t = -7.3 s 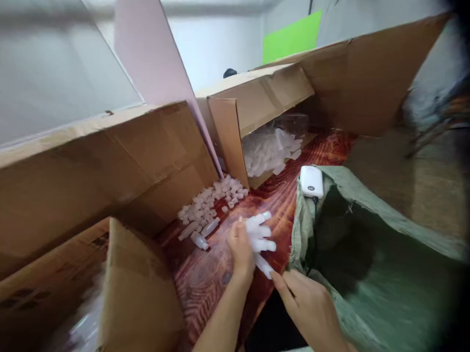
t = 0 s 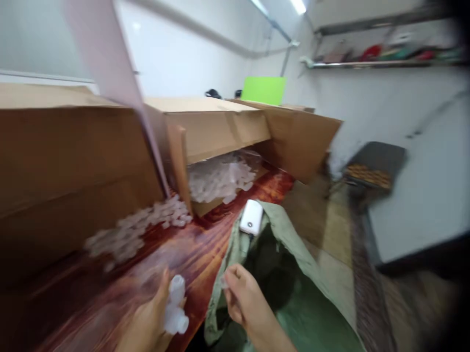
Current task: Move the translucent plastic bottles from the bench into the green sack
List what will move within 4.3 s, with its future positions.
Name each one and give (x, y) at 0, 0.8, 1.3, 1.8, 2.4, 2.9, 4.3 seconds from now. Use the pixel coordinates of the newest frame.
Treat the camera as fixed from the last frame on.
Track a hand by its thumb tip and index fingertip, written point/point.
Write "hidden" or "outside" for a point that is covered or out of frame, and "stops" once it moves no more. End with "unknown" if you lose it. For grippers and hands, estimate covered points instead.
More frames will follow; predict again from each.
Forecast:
small bunch of translucent plastic bottles: (175, 307) (228, 327) (259, 338) (261, 340) (256, 337) (258, 326) (251, 300)
translucent plastic bottle: hidden hidden hidden (279, 334) (273, 324) (290, 294) hidden
right hand: (228, 270)/(227, 283) (281, 332)/(271, 313) (282, 327)/(286, 340) (279, 337)/(278, 334) (273, 317)/(283, 340) (296, 301)/(303, 305) (274, 303)/(268, 292)

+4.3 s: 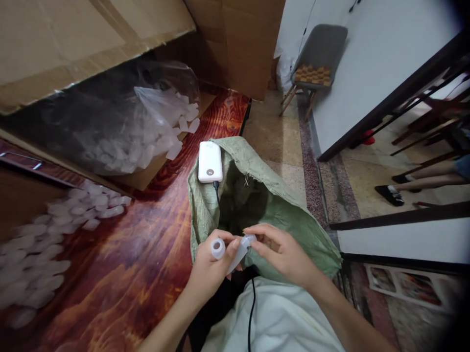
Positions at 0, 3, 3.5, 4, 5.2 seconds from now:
small bunch of translucent plastic bottles: (229, 251) hidden hidden (245, 276) (240, 259)

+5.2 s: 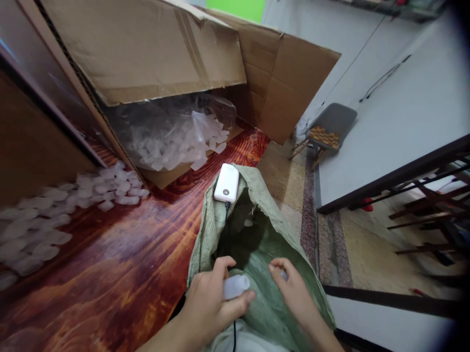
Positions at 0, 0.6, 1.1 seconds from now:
small bunch of translucent plastic bottles: (236, 286) (248, 291) (242, 302)
left hand: (243, 288)/(232, 268) (253, 302)/(246, 296) (246, 275)/(233, 308)
right hand: (270, 263)/(271, 262) (263, 281)/(255, 266) (261, 319)/(251, 307)

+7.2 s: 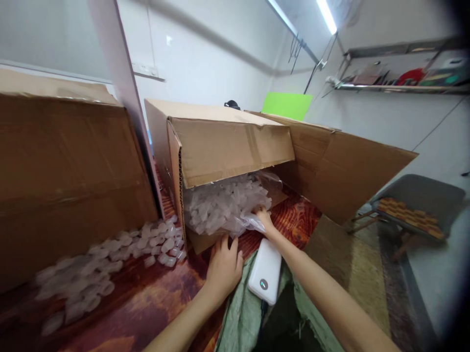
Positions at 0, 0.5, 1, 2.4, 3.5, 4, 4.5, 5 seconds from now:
handful of translucent plastic bottles: hidden hidden (237, 243) (234, 246) (236, 246) (236, 247) (223, 262) (175, 279)
left hand: (238, 253)/(237, 238) (237, 252)/(236, 236) (237, 251)/(234, 236) (237, 253)/(244, 241) (239, 252)/(242, 237) (235, 251)/(232, 237) (220, 272)/(219, 249) (173, 318)/(172, 281)

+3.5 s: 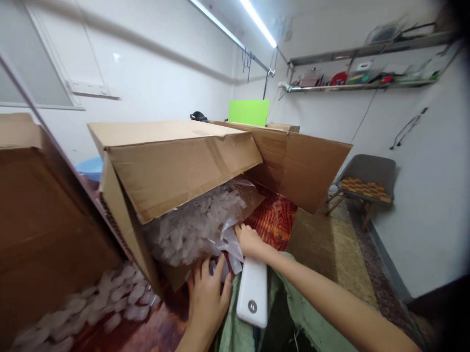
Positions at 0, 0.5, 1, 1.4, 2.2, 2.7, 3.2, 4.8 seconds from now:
handful of translucent plastic bottles: (218, 268) (218, 270) (207, 291) (149, 336) outside outside stops
translucent plastic bottle: hidden hidden hidden hidden hidden (215, 270) outside outside
clear plastic bag of bottles: (198, 227) (198, 227) (198, 227) (198, 227) (198, 227) (198, 227) (198, 227) (211, 242)
left hand: (221, 275)/(223, 256) (217, 276)/(212, 260) (203, 308)/(199, 280) outside/(141, 344) outside unknown
right hand: (231, 239)/(234, 230) (229, 238)/(231, 233) (209, 280)/(213, 265) (147, 335)/(155, 312) (215, 266)/(222, 257) (203, 282)/(209, 272) (190, 261)/(195, 242) (207, 228)/(209, 222)

